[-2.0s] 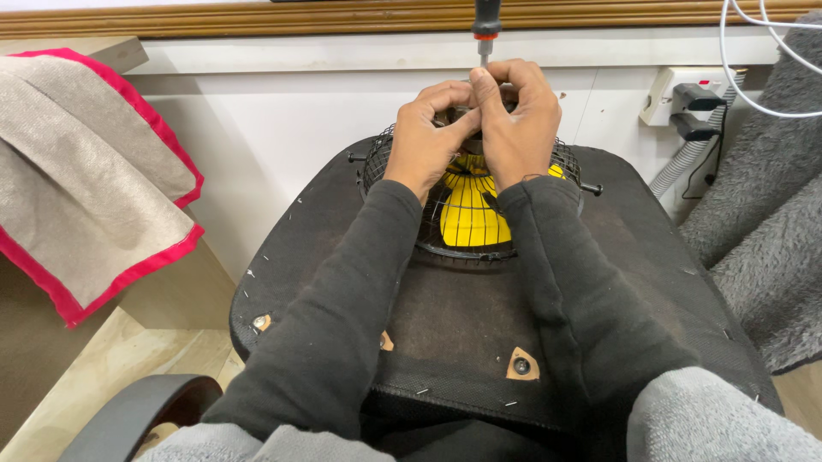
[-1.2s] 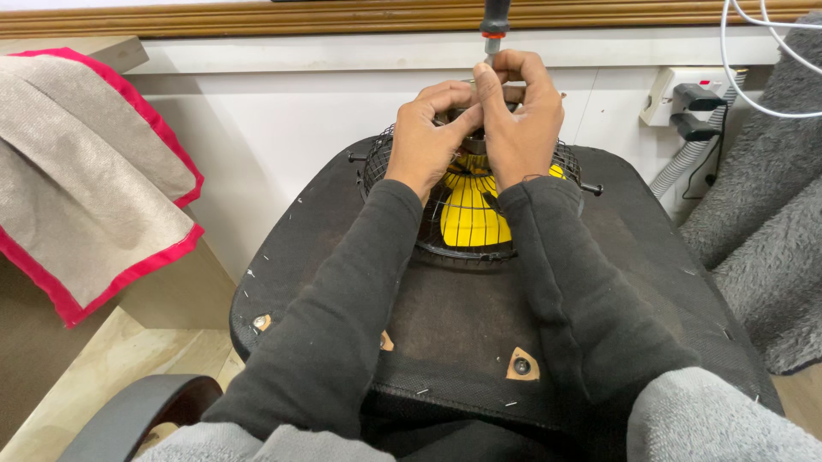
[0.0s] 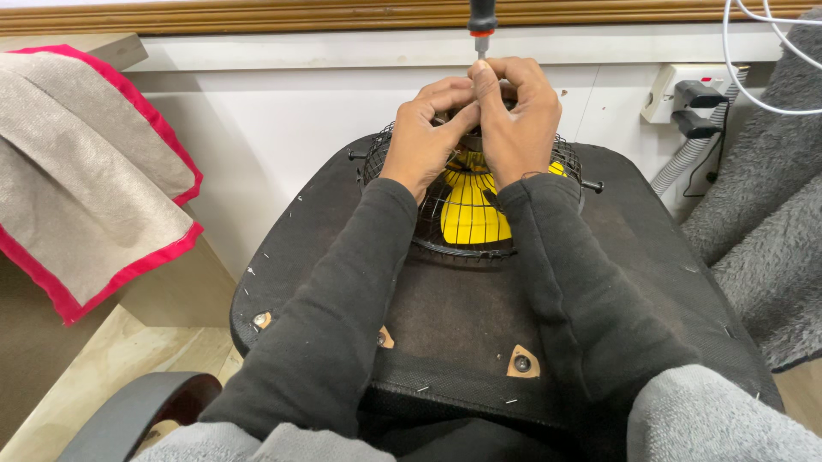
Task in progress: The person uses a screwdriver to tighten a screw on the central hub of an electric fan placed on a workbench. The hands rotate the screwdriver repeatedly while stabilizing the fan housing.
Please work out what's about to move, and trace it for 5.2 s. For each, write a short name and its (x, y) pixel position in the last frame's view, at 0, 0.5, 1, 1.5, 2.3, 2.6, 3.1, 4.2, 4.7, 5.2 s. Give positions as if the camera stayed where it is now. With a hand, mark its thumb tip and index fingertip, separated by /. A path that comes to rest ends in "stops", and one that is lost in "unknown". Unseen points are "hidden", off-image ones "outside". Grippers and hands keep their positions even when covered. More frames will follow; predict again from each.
screwdriver with black and red handle: (482, 36) (488, 34) (500, 35) (495, 35) (491, 33) (493, 33) (498, 36) (556, 39) (568, 43) (568, 41)
left hand: (481, 105)/(481, 90) (483, 108)/(484, 95) (481, 111)/(484, 102) (484, 111)/(483, 101) (481, 108)/(485, 96) (480, 107)/(483, 91) (470, 97)/(480, 94) (392, 139)/(387, 138) (377, 131)/(372, 144) (391, 121)/(383, 137)
right hand: (477, 67)/(478, 72) (484, 62)/(474, 77) (484, 68)/(484, 70) (484, 71)/(486, 72) (483, 66)/(479, 72) (484, 64)/(487, 69) (493, 68)/(484, 85) (561, 54)/(546, 81) (574, 64)/(560, 88) (571, 64)/(555, 85)

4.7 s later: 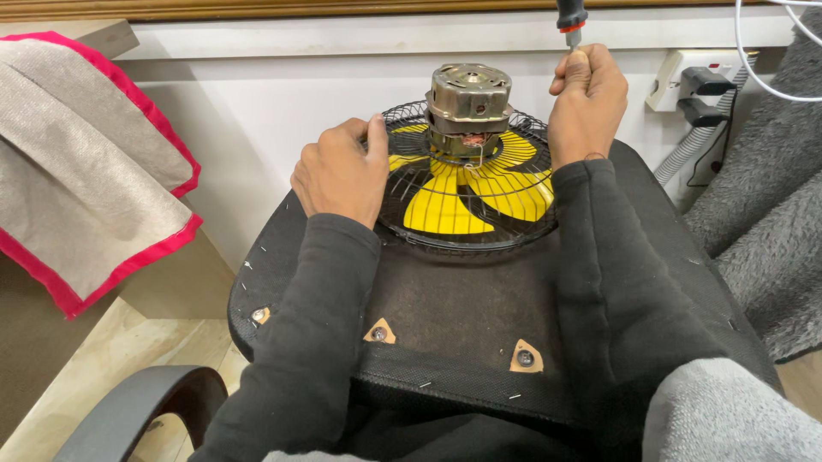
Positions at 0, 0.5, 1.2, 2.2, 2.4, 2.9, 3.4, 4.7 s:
screwdriver with black and red handle: (573, 30) (572, 27) (563, 30) (545, 3) outside outside outside outside
left hand: (376, 120)/(371, 134) (390, 109)/(383, 127) (410, 129)/(406, 124) (477, 80)/(490, 76) (474, 84)/(485, 77) (484, 96)/(488, 80) (486, 95)/(483, 78) (491, 83)/(490, 62)
right hand: (579, 51)/(563, 76) (575, 51)/(558, 73) (563, 52)/(546, 73) (525, 29)/(512, 37) (513, 25)/(499, 37) (502, 24)/(491, 32) (492, 23)/(482, 33) (484, 36)/(474, 45)

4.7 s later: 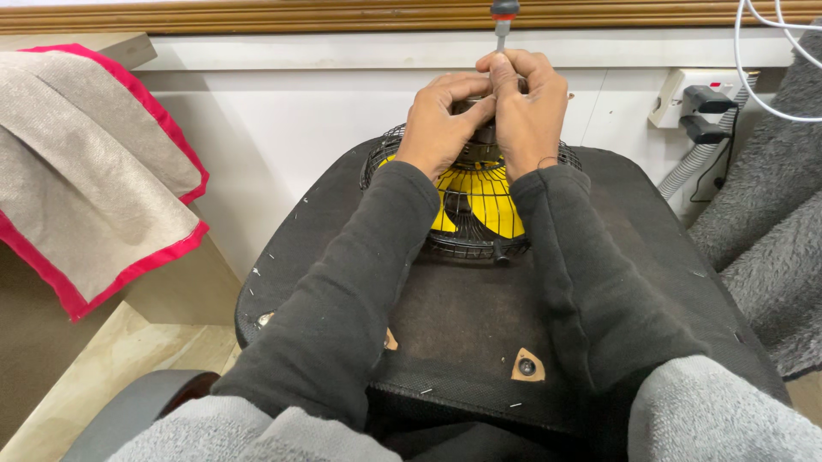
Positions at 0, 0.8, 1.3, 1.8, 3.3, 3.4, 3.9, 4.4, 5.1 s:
left hand: (500, 100)/(499, 80) (498, 102)/(499, 87) (496, 101)/(497, 88) stops
right hand: (494, 56)/(484, 64) (498, 57)/(496, 63) (512, 55)/(500, 55) (503, 61)/(505, 56) (503, 57)/(496, 59) (496, 59)/(493, 60) (495, 62)/(498, 63) (498, 55)/(491, 55) (495, 65)/(493, 61)

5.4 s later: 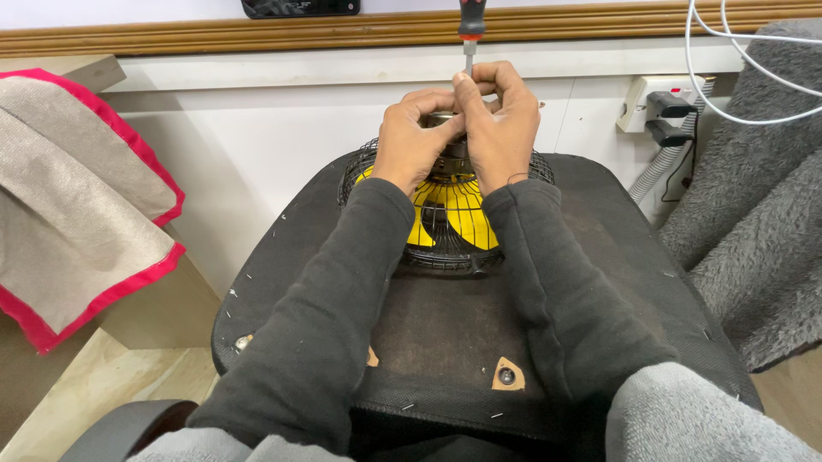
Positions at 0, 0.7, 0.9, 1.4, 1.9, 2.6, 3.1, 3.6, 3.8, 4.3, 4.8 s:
right hand: (461, 80)/(462, 79) (458, 77)/(460, 73) (456, 69)/(449, 68) (457, 87)/(461, 86) (462, 85)/(463, 86) (458, 82)/(457, 82) (462, 78)/(454, 82) (465, 82)/(463, 84) (468, 74)/(456, 80) (461, 85)/(463, 88) (465, 81)/(457, 89)

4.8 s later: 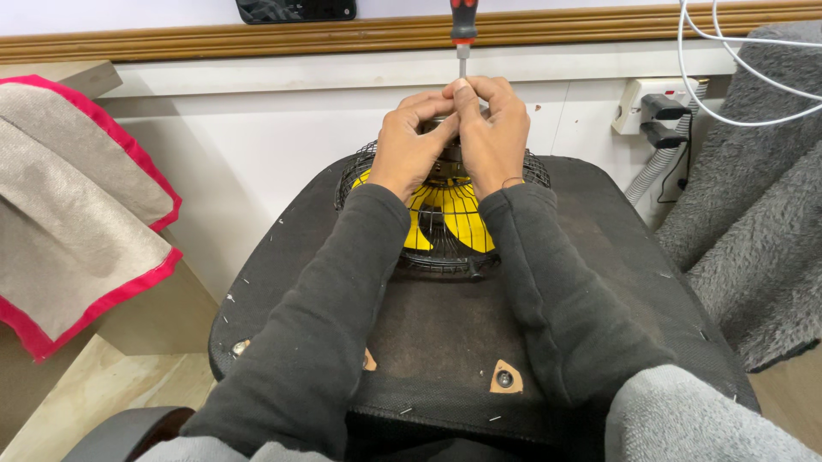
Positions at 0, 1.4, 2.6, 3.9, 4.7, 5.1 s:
screwdriver with black and red handle: (462, 44) (477, 46) (470, 44) (459, 45) (471, 44) (480, 43)

